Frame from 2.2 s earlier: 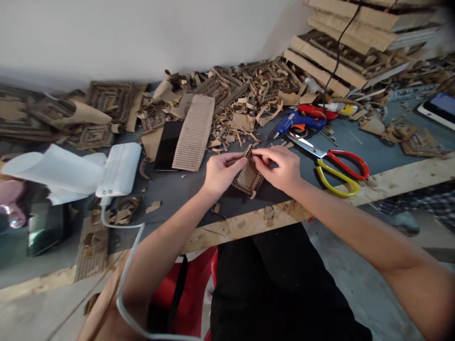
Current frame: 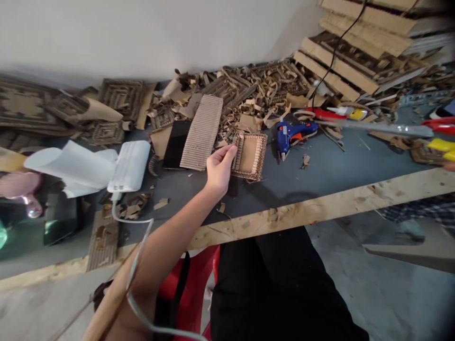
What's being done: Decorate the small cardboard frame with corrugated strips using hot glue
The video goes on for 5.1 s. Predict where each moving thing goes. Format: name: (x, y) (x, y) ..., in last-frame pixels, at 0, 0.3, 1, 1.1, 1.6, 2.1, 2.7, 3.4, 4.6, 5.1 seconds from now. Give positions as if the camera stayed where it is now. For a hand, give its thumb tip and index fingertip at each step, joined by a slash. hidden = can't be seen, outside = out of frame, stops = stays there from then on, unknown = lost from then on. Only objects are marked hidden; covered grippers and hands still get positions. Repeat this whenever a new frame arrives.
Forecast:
small cardboard frame: (249, 156) (249, 156) (254, 167) (253, 168) (257, 167) (256, 166) (255, 169) (260, 175) (256, 170) (256, 177)
red and yellow handled scissors: hidden (356, 129) (303, 159) (303, 160) (309, 161) (305, 165) (305, 165) (305, 173) (302, 165) (306, 176)
left hand: (237, 145)/(237, 145) (240, 147)/(236, 148) (248, 153)/(242, 156) (248, 152)/(242, 156) (249, 154)/(243, 154) (248, 157)/(241, 156) (249, 156)/(248, 162) (259, 170)/(250, 175) (249, 161)/(237, 172) (252, 167)/(240, 175)

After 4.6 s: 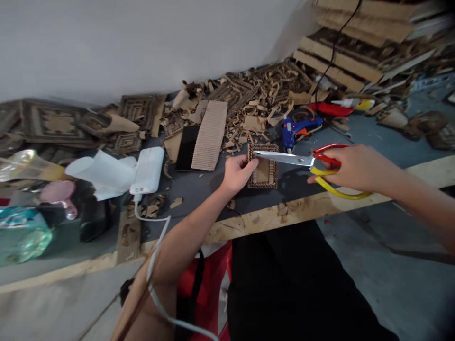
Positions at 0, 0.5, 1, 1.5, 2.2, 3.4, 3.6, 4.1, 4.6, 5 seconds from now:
red and yellow handled scissors: (308, 162) (313, 172) (303, 170) (307, 169) (302, 164) (310, 164) (309, 166) (298, 162) (290, 159) (288, 161)
left hand: (255, 160)/(244, 172) (259, 166)/(248, 175) (260, 164)/(247, 175) (262, 160)/(246, 173) (253, 158)/(252, 164) (251, 155)/(253, 145) (251, 155)/(253, 152) (252, 154)/(250, 156) stops
right hand: (304, 180)/(330, 176) (314, 180)/(336, 186) (299, 187)/(319, 173) (302, 182)/(321, 180) (303, 180)/(319, 162) (308, 177)/(327, 163) (309, 181)/(330, 159) (302, 174)/(313, 155) (296, 171)/(304, 153) (296, 171)/(305, 160)

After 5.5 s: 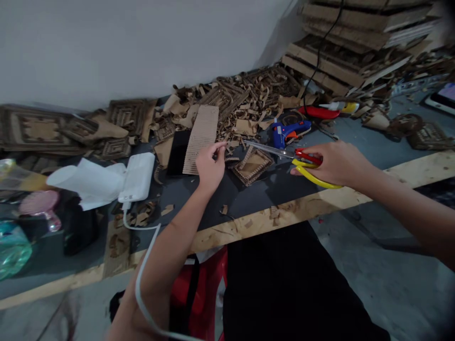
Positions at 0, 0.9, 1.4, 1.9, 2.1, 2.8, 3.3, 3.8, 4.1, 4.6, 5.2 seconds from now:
small cardboard frame: (252, 166) (252, 166) (252, 166) (252, 166) (252, 166) (252, 166) (253, 160) (254, 155) (255, 154) (252, 156) (250, 164)
red and yellow handled scissors: (289, 156) (280, 163) (287, 160) (299, 154) (320, 149) (350, 150) stops
left hand: (223, 147)/(226, 145) (246, 159)/(239, 156) (244, 159)/(243, 159) (243, 158)/(243, 160) (242, 159)/(244, 159) (260, 193)/(249, 145) (253, 179)/(244, 140) (254, 177)/(244, 142) (250, 173)/(243, 145) (246, 166)/(243, 148) (246, 161)/(246, 156)
right hand: (289, 170)/(301, 159) (278, 176)/(292, 169) (284, 175)/(298, 172) (295, 171)/(313, 169) (312, 165)/(330, 160) (347, 144)/(353, 133) (250, 155)/(245, 153) (253, 155)/(245, 143) (264, 151)/(255, 136) (258, 149)/(252, 145) (254, 156)/(251, 155)

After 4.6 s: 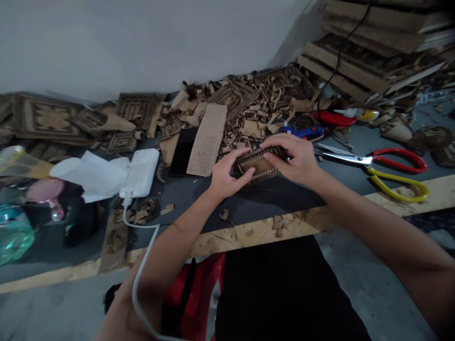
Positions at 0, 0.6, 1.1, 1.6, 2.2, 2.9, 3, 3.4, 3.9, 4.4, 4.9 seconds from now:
small cardboard frame: (260, 165) (258, 173) (259, 169) (257, 165) (256, 163) (257, 160) (259, 157) (255, 162) (252, 164) (243, 175) (238, 166)
left hand: (252, 171)/(249, 152) (252, 166)/(252, 160) (251, 162)/(249, 164) (249, 162)/(248, 166) (247, 158)/(243, 162) (249, 158)/(243, 158) (247, 157)/(241, 156) (248, 158)/(243, 148) (242, 157)/(241, 146) (203, 141)/(216, 135) (203, 140)/(242, 139)
right hand: (266, 155)/(260, 150) (261, 162)/(258, 160) (273, 152)/(269, 151) (263, 157)/(263, 157) (340, 108)/(324, 111) (263, 152)/(265, 143) (263, 152)/(265, 143) (263, 153)/(265, 148) (266, 159)/(259, 151) (251, 176)/(249, 176) (250, 176)/(254, 180)

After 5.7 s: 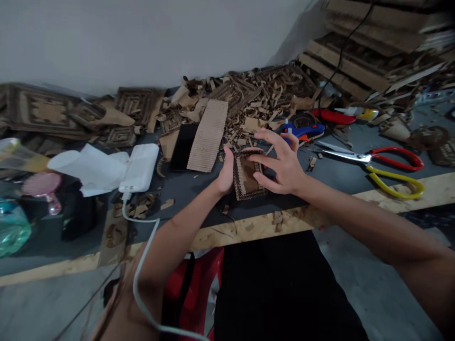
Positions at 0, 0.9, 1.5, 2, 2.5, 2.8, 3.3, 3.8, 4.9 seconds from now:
small cardboard frame: (249, 174) (239, 162) (242, 162) (243, 164) stops
blue hot glue gun: (300, 131) (294, 132) (302, 93) (293, 114) (278, 131) (276, 133) (275, 134) (274, 136) (281, 138)
left hand: (223, 141)/(250, 137) (209, 136)/(252, 141) (205, 139)/(245, 135) (208, 138)/(254, 140) unknown
right hand: (255, 171)/(245, 159) (300, 145)/(296, 126) (287, 109)/(310, 83) (280, 124)/(286, 116) (270, 142)/(277, 124) (269, 143)/(276, 123) (267, 142)/(274, 123) (267, 141)/(272, 127) (274, 133)/(280, 130)

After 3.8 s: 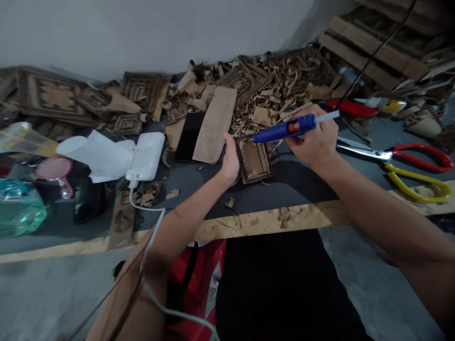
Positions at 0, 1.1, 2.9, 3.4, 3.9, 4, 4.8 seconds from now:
small cardboard frame: (253, 159) (255, 158) (251, 153) (250, 155) (270, 167) (297, 154) (292, 180)
blue hot glue gun: (288, 128) (296, 130) (311, 113) stops
left hand: (223, 131)/(259, 129) (224, 133)/(259, 130) (217, 127)/(259, 132) (222, 124)/(262, 138) (244, 156)/(271, 165) (248, 146)/(258, 149) (263, 161)/(261, 158)
right hand: (278, 134)/(285, 118) (287, 125)/(293, 122) (302, 123)/(310, 116) (303, 117)/(300, 115) (280, 146)/(273, 143) (299, 141)/(291, 137) (291, 157)/(281, 154)

